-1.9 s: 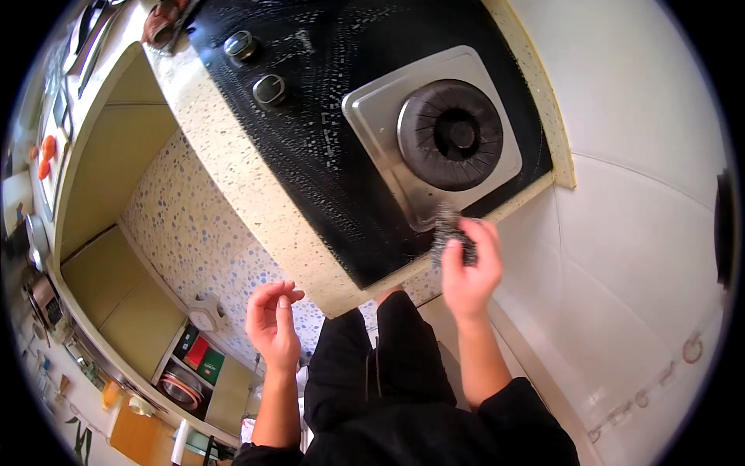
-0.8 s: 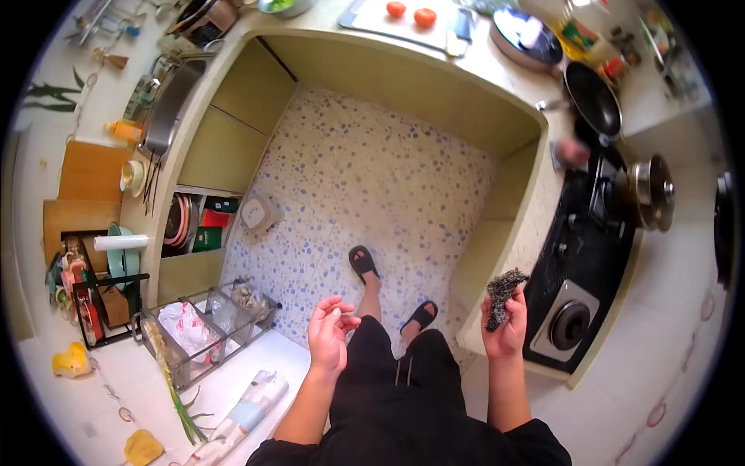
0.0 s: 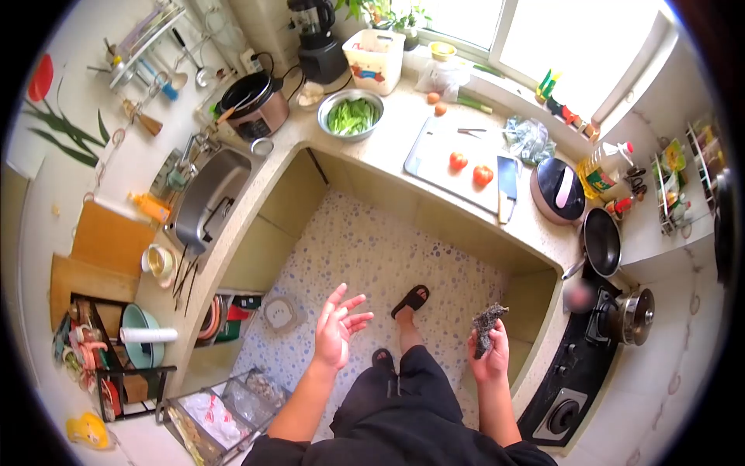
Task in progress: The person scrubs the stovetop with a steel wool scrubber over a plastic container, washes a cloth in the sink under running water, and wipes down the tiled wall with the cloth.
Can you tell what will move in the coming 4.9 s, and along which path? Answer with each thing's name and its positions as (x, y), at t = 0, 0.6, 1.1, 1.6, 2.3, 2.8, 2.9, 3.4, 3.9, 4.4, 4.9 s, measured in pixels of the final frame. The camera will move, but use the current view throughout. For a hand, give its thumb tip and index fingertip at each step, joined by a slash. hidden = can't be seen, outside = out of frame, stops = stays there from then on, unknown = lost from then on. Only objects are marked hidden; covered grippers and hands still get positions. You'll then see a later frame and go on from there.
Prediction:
steel wool scrubber: (485, 326) (513, 213) (514, 175) (483, 134) (488, 160) (498, 278) (489, 316) (395, 452) outside outside outside
white plastic container with food scraps: (374, 59) (374, 59) (374, 59) (373, 59) (400, 64) (454, 108) (468, 134) (507, 315) (495, 381) (513, 384) (503, 399)
left hand: (340, 307)/(342, 286) (369, 106)/(367, 113) (363, 47)/(362, 63) (368, 57)/(368, 66) (383, 63)/(386, 66) (425, 96)/(430, 100) (437, 120)/(439, 124) (487, 300)/(489, 307) (488, 373)/(485, 378) (507, 384)/(505, 389) (487, 408)/(484, 413)
right hand: (489, 332)/(490, 317) (519, 215)/(515, 206) (519, 176)/(518, 169) (486, 133)/(489, 133) (491, 161)/(497, 159) (499, 281)/(510, 280) (490, 319)/(499, 316) (393, 456)/(402, 457) outside outside outside

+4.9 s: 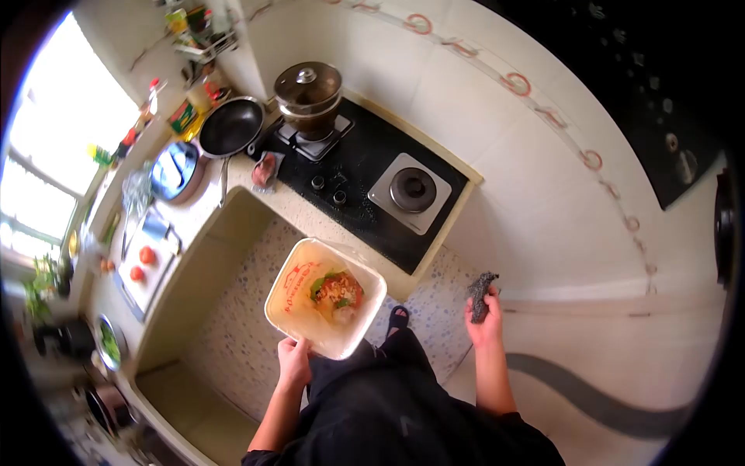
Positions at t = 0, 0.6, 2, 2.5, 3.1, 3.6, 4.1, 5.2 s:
steel wool scrubber: (481, 294) (501, 261) (420, 224) (392, 231) (441, 263) (406, 218) (443, 246) (390, 211)
white plastic container with food scraps: (326, 297) (376, 350) (459, 287) (446, 273) stops
left hand: (305, 336)/(313, 338) (375, 387)/(380, 386) (450, 315)/(451, 313) (437, 299)/(436, 297) stops
right hand: (484, 297)/(485, 284) (506, 261)/(501, 249) (427, 221)/(420, 221) (400, 227)/(393, 230) (453, 260)/(443, 263) (416, 220)/(408, 219) (452, 239)/(445, 241) (390, 206)/(390, 206)

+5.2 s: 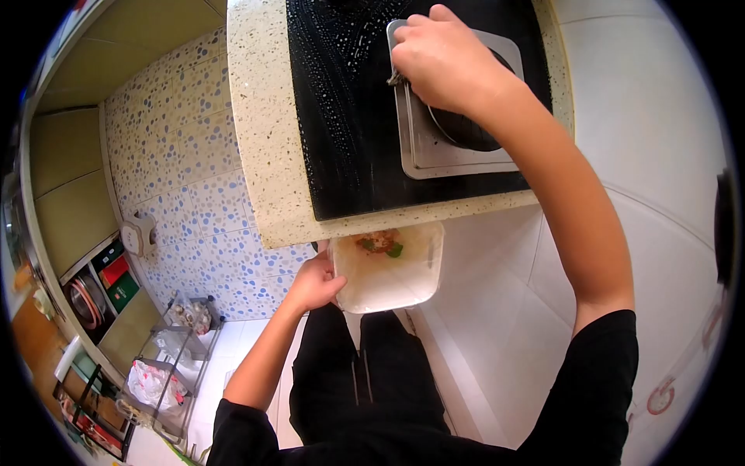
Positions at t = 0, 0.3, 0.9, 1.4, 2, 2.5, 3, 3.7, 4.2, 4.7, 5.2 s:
steel wool scrubber: (399, 77) (414, 109) (442, 181) (469, 173) (508, 164) (427, 178) (516, 173) (491, 181) (395, 195) (382, 180) (370, 199)
white plastic container with food scraps: (387, 266) (389, 265) (389, 264) (390, 257) (394, 257) (386, 260) (388, 257) (384, 257) (371, 263) stops
left hand: (343, 277)/(343, 271) (344, 276)/(340, 273) (345, 272)/(345, 266) (345, 263)/(344, 253) (349, 261)/(349, 252) (348, 259)/(346, 252) (342, 259)/(341, 252) (338, 258)/(338, 252) (337, 257)/(335, 250) (330, 262)/(332, 245) (328, 264)/(330, 250)
right hand: (410, 68)/(413, 69) (408, 121)/(412, 123) (460, 204)/(452, 193) (478, 192)/(475, 168) (503, 175)/(504, 151) (436, 202)/(431, 170) (517, 188)/(521, 169) (493, 198)/(495, 173) (405, 224)/(393, 196) (399, 208)/(385, 184) (389, 218)/(367, 198)

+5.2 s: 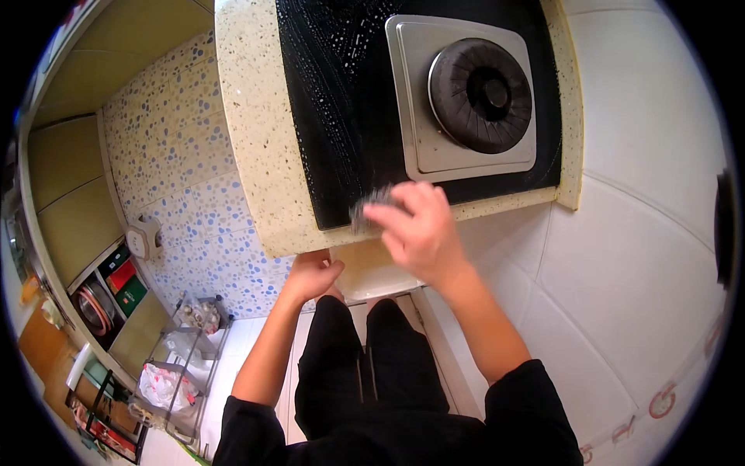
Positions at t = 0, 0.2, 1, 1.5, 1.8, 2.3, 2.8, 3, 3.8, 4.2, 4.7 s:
steel wool scrubber: (374, 207) (414, 224) (427, 213) (409, 66) (414, 39) (407, 42) (386, 52) (375, 73) (387, 126) (418, 159) (552, 204)
white plastic container with food scraps: (374, 269) (375, 267) (383, 264) (384, 262) (384, 262) (382, 262) (383, 262) (382, 261) (379, 268) (382, 267) (394, 257)
right hand: (394, 226)/(371, 207) (431, 245)/(413, 222) (449, 231)/(430, 211) (423, 76)/(423, 54) (414, 28)/(421, 9) (430, 30)/(424, 18) (414, 85)/(404, 62) (401, 110)/(395, 84) (399, 143)/(402, 118) (436, 174)/(438, 148) (541, 216)/(551, 195)

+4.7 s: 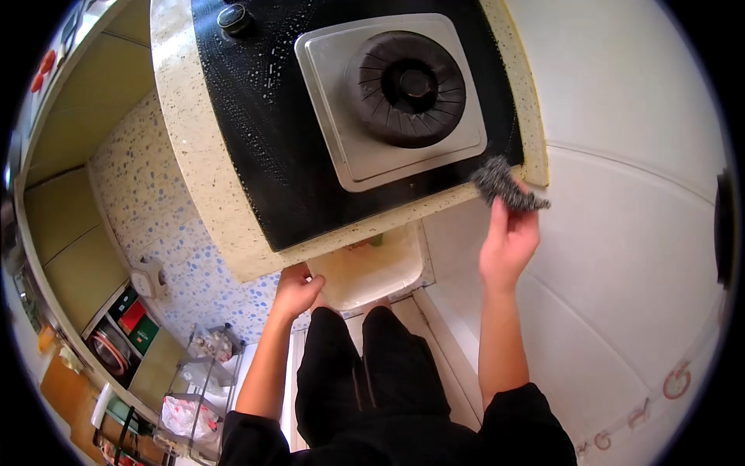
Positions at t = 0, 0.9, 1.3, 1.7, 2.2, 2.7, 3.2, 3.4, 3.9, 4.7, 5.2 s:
steel wool scrubber: (504, 186) (500, 141) (366, 223) (406, 190) (308, 161) (497, 179) (458, 156) (448, 154) (468, 140) (468, 134) (469, 128)
white plastic container with food scraps: (365, 266) (367, 263) (353, 275) (359, 267) (352, 275) (357, 269) (370, 261) (373, 262) (377, 257) (384, 256) (386, 256)
left hand: (319, 277)/(321, 269) (319, 276)/(323, 268) (319, 276)/(323, 267) (313, 278)/(317, 270) (310, 280)/(314, 272) (309, 279)/(313, 271) (324, 276)/(328, 269) (329, 276)/(331, 268) (331, 275)/(335, 265) (339, 271)/(341, 263) (340, 272)/(342, 264)
right hand: (494, 202)/(502, 176) (499, 161)/(508, 133) (396, 228)/(381, 204) (423, 205)/(417, 175) (336, 171)/(323, 142) (491, 193)/(499, 162) (473, 169)/(462, 148) (464, 165)/(452, 142) (473, 161)/(467, 130) (480, 154)/(472, 120) (482, 150)/(470, 115)

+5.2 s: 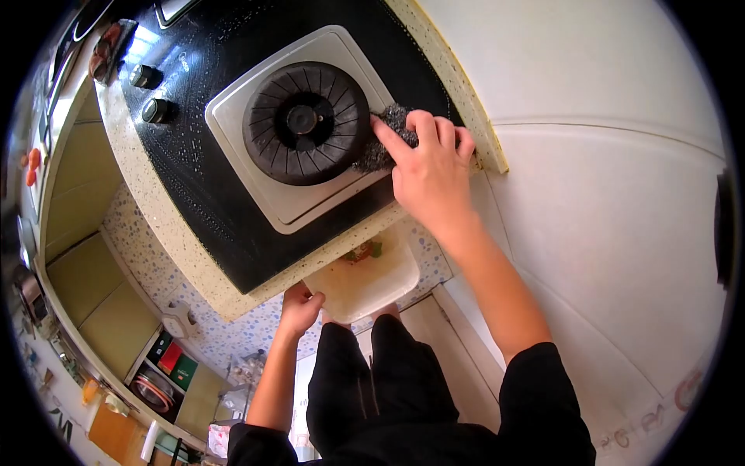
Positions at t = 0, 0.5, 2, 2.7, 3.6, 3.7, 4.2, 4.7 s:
steel wool scrubber: (383, 139) (381, 166) (384, 149) (384, 135) (386, 148) (390, 159) (394, 138) (391, 128)
right hand: (407, 157)/(380, 125) (407, 182)/(380, 151) (414, 164)/(381, 136) (414, 151)/(375, 118) (421, 162)/(380, 132) (426, 175)/(383, 146) (427, 149)/(386, 125) (423, 145)/(383, 115)

